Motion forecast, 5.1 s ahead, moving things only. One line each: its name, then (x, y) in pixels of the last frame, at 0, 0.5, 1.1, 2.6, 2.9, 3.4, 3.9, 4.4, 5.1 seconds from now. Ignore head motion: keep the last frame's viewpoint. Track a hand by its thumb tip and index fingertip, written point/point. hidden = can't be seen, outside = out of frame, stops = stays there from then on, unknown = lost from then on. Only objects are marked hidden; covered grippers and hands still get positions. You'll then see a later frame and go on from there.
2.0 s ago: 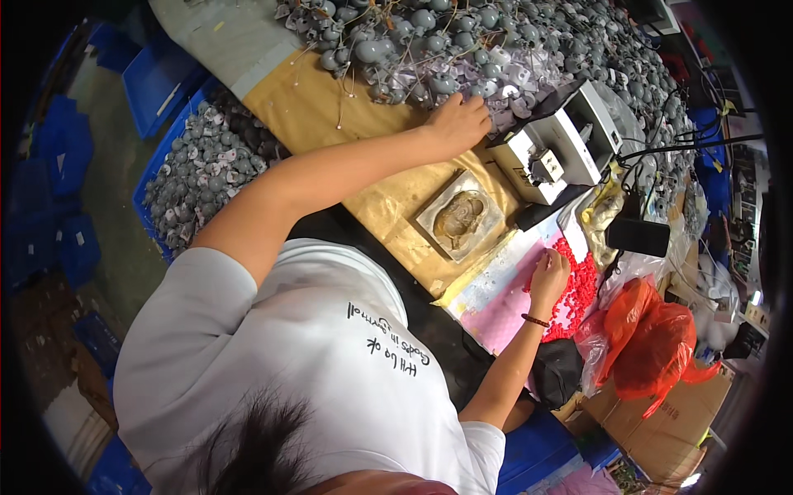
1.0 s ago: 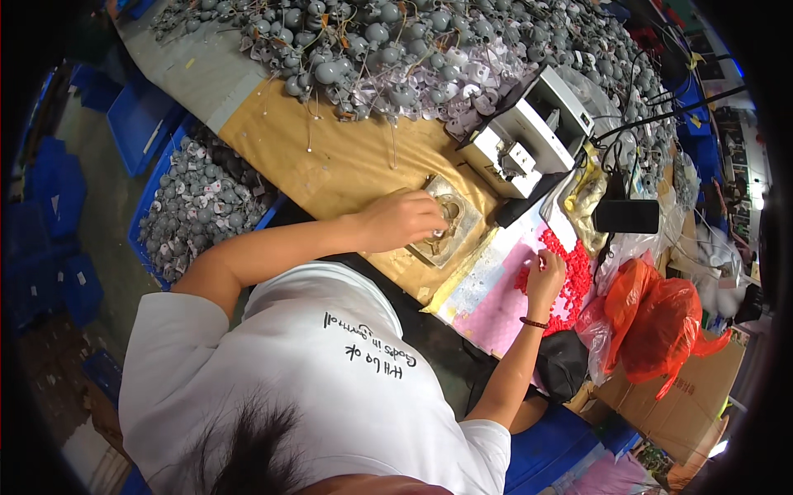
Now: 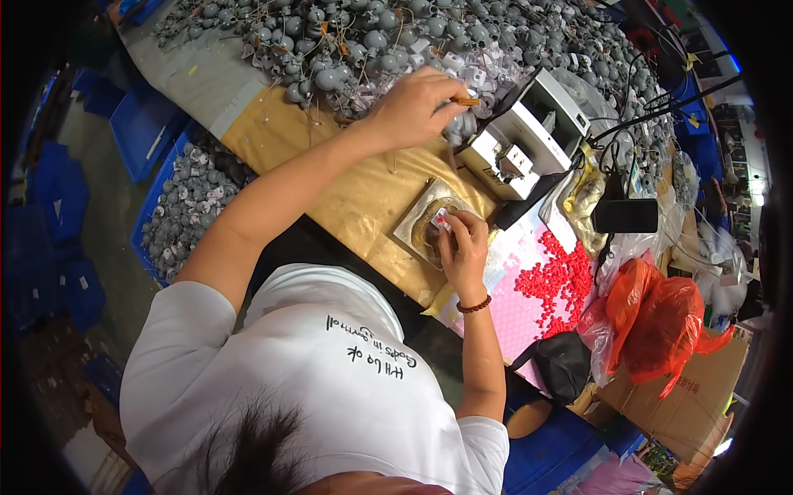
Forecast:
black electric screwdriver: (525, 202) (525, 202) (525, 202) (525, 202) (525, 202) (525, 202) (525, 202) (525, 202) (578, 201)
gray plastic toy with strings: (458, 127) (452, 145) (412, 234) hidden hidden (465, 222) (450, 215) (450, 213) (447, 223)
left hand: (456, 108)/(457, 102) (450, 198)/(445, 194) (418, 249)/(423, 224) (423, 230)/(443, 217) (421, 230)/(441, 221) (421, 231)/(441, 224) (418, 232)/(435, 223) (424, 230)/(440, 218) (435, 225)/(452, 212)
right hand: (444, 231)/(448, 220) (462, 220)/(476, 203) (446, 239)/(446, 232) (452, 244)/(449, 223) (481, 259)/(484, 240) (483, 230)/(492, 214) (450, 221)/(462, 206) (444, 221)/(467, 205) (560, 186)/(585, 193)

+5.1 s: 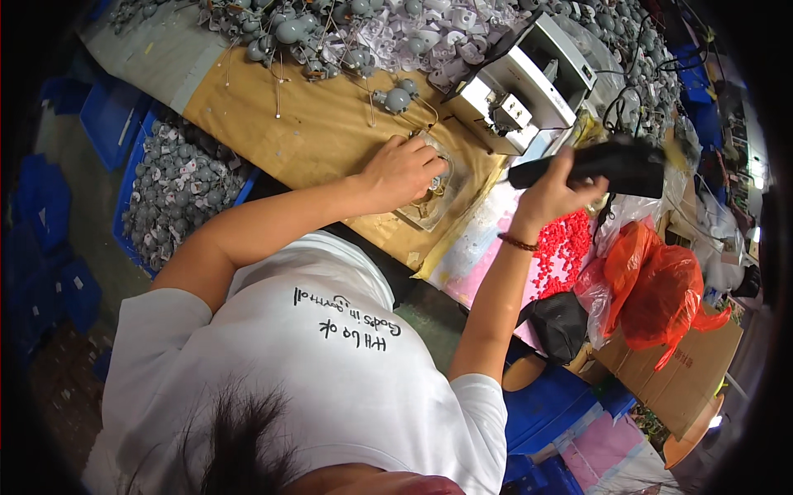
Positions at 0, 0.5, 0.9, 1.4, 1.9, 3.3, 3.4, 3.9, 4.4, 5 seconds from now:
black electric screwdriver: (585, 165) (591, 101) (549, 173) (523, 204) (523, 200) (531, 150) stops
gray plastic toy with strings: (436, 181) (435, 181) (436, 183) (432, 179) (442, 178) (229, 181) (242, 168) hidden hidden hidden
left hand: (423, 183)/(441, 168) (424, 184)/(440, 168) (423, 183)/(438, 168) (423, 183)/(435, 169) (429, 185)/(440, 169) (227, 165)/(227, 161) (235, 158)/(238, 153) (205, 147)/(195, 140) (394, 82)/(412, 73) (381, 72)/(391, 69)
right hand: (564, 145)/(592, 154) (556, 81)/(585, 75) (495, 147)/(544, 127) (459, 177)/(496, 163) (480, 173)/(506, 167) (433, 143)/(427, 134) (426, 135)/(420, 129) (438, 46)/(434, 35) (484, 164)/(488, 143) (636, 243)/(629, 234)

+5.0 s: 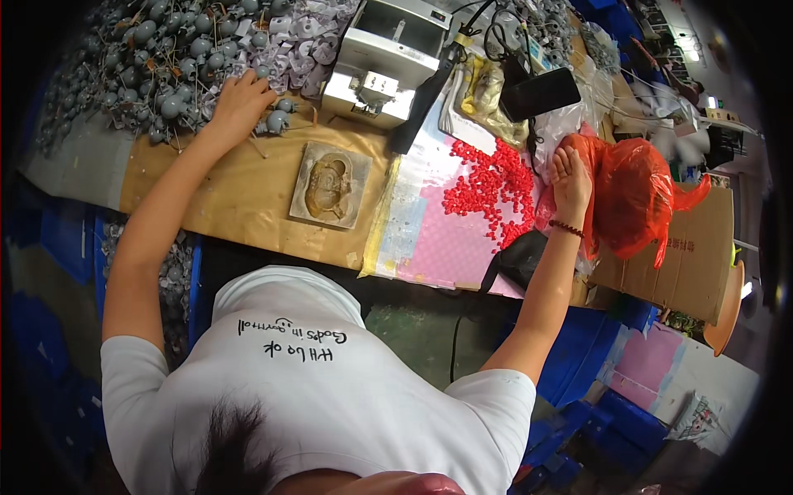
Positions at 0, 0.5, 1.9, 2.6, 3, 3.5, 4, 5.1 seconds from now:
gray plastic toy with strings: (278, 120) (278, 120) (278, 120) (278, 120) (278, 120) (283, 126) (279, 182) (303, 184)
small white plastic shell: hidden hidden (312, 146) (337, 192) (335, 185) (324, 177) (309, 180) (325, 175)
tiny red plastic piece: hidden hidden hidden (363, 189) (345, 184) hidden hidden hidden
left hand: (261, 107)/(269, 100) (263, 116)/(270, 104) (312, 158)/(308, 140) (324, 203)/(343, 179) (324, 194)/(336, 172) (289, 147)/(298, 128) (297, 199)/(299, 171) (308, 205)/(311, 194)
right hand: (574, 155)/(565, 149) (468, 178)/(470, 172) (393, 190)/(394, 185) (368, 192)/(369, 189) (352, 189)/(355, 185) (336, 192)/(333, 179) (328, 183)/(327, 161) (349, 202)/(334, 179)

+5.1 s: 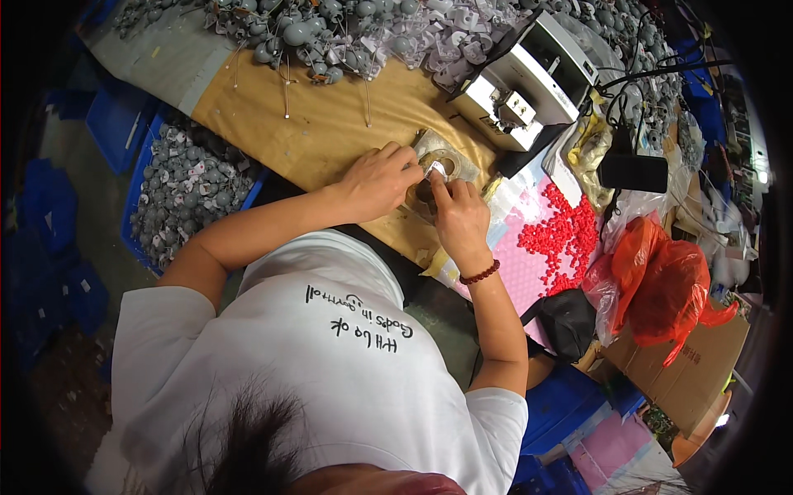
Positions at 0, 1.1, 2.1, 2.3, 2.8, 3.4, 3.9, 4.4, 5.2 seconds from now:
gray plastic toy with strings: (410, 168) hidden (403, 166) (400, 172) (406, 155) (421, 128) (398, 147) (404, 151) (454, 187)
left hand: (404, 189)/(412, 180) (424, 180)/(431, 159) (413, 180)/(415, 156) (413, 181)/(412, 173) (414, 177)/(415, 174) (428, 151)/(431, 145) (415, 187)/(439, 175) (411, 188)/(437, 176) (418, 187)/(431, 179)
right hand: (442, 202)/(438, 174) (442, 198)/(440, 175) (442, 185)/(441, 175) (444, 182)/(445, 176) (447, 182)/(449, 176) (445, 196)/(439, 173) (444, 204)/(442, 182) (470, 211)/(477, 193) (451, 202)/(461, 175)

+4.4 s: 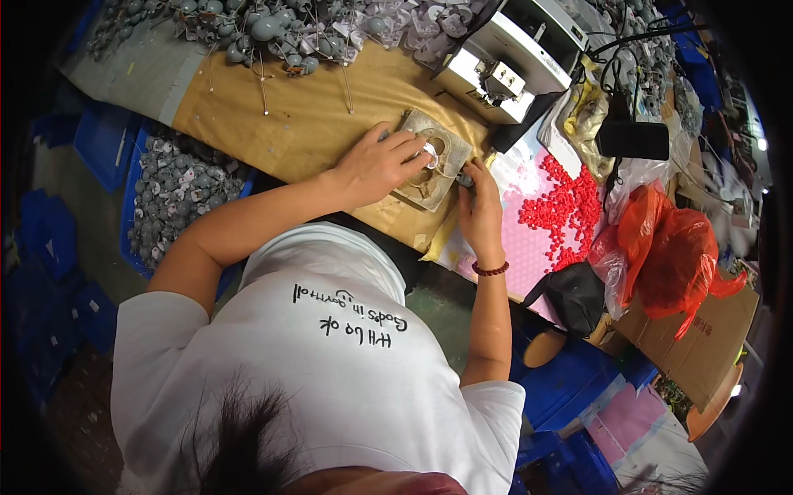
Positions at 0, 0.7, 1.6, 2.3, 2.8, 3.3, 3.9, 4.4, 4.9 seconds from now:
black electric screwdriver: (524, 124) (524, 124) (524, 124) (532, 120) (594, 68) (548, 130) (534, 146) (518, 176) (575, 137)
gray plastic toy with strings: (389, 135) (445, 167) (432, 150) (434, 162) (434, 162) (434, 161) (433, 160) (432, 160) (437, 147)
left hand: (401, 172)/(427, 158) (407, 170)/(420, 161) (404, 174)/(416, 165) (424, 163)/(432, 150) (422, 162)/(433, 149) (421, 161)/(432, 148) (424, 160)/(433, 147) (423, 160)/(436, 148) (423, 159)/(434, 138)
right hand: (465, 190)/(471, 171) (444, 183)/(452, 154) (438, 159)/(438, 137) (537, 99)/(549, 99) (564, 36)/(594, 33) (492, 112)/(531, 83) (469, 129)/(514, 99) (447, 153)/(475, 141) (556, 127)/(557, 126)

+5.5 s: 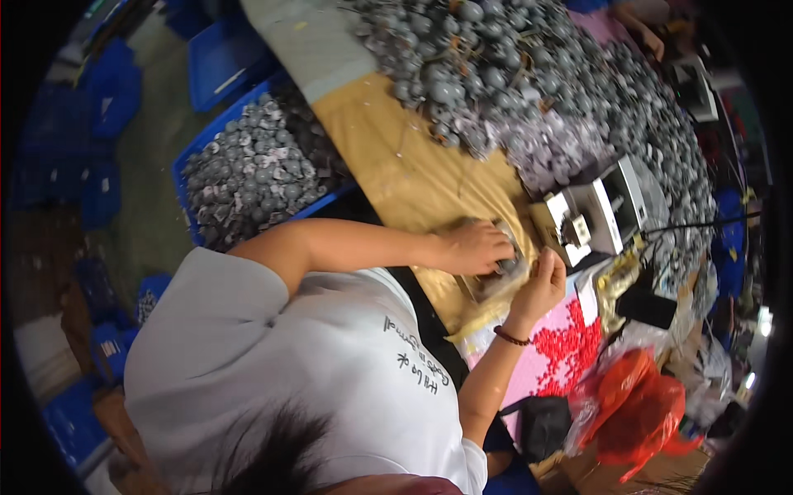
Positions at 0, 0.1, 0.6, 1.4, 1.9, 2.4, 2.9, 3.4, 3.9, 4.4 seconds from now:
gray plastic toy with strings: (507, 261) (500, 260) (314, 134) hidden hidden hidden hidden hidden hidden hidden
small white plastic shell: hidden hidden hidden hidden hidden (472, 198) (493, 268) (494, 260) stops
left hand: (491, 268)/(504, 258) (487, 266)/(501, 254) (307, 142)/(317, 128) (503, 179)/(508, 174) (500, 194)/(505, 191) (467, 213)/(463, 203) (484, 268)/(492, 267) (541, 190)/(551, 185) (567, 69)/(574, 68) (550, 89)/(571, 80)
right hand: (543, 252)/(540, 248) (545, 247)/(539, 243) (552, 277)/(547, 273) (565, 330)/(567, 327) (567, 331)/(569, 326) (561, 319)/(562, 315) (535, 294)/(534, 289) (506, 266)/(510, 262) (493, 270)/(501, 268) (488, 269)/(495, 262)

